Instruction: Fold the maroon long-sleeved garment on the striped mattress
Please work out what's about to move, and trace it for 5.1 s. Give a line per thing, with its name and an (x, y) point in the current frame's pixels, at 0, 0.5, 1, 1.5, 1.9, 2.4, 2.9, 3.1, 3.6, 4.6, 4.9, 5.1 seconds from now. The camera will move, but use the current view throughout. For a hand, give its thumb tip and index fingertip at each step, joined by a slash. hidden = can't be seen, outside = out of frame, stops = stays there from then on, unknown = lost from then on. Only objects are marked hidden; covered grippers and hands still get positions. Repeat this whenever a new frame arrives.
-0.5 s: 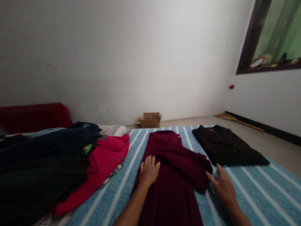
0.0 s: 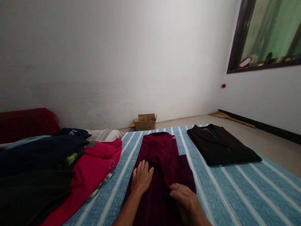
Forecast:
maroon long-sleeved garment: (161, 176) (164, 182) (165, 184) (164, 184) (163, 184) (164, 185) (164, 186) (165, 185) (165, 186) (163, 195) (162, 198) (162, 199)
right hand: (177, 197)/(169, 196) (191, 182)/(190, 177) (194, 178)/(195, 176) (194, 178)/(194, 177) (194, 179)/(194, 176) (194, 179)/(194, 177) (194, 178)/(195, 177) (194, 178)/(195, 177) (193, 178)/(195, 178) (195, 178)/(198, 178) (195, 179)/(197, 179) (195, 180)/(198, 180)

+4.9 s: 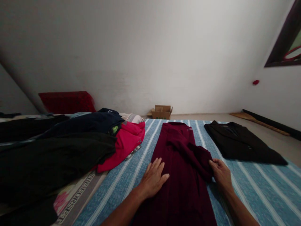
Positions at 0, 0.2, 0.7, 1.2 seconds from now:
maroon long-sleeved garment: (179, 168) (179, 168) (178, 176) (178, 179)
left hand: (167, 174)/(165, 163) (165, 189)/(164, 174) (161, 206)/(163, 189) (160, 206)/(162, 190)
right hand: (209, 160)/(210, 162) (209, 160)/(210, 162) (210, 164)/(211, 161) (213, 164)/(210, 164)

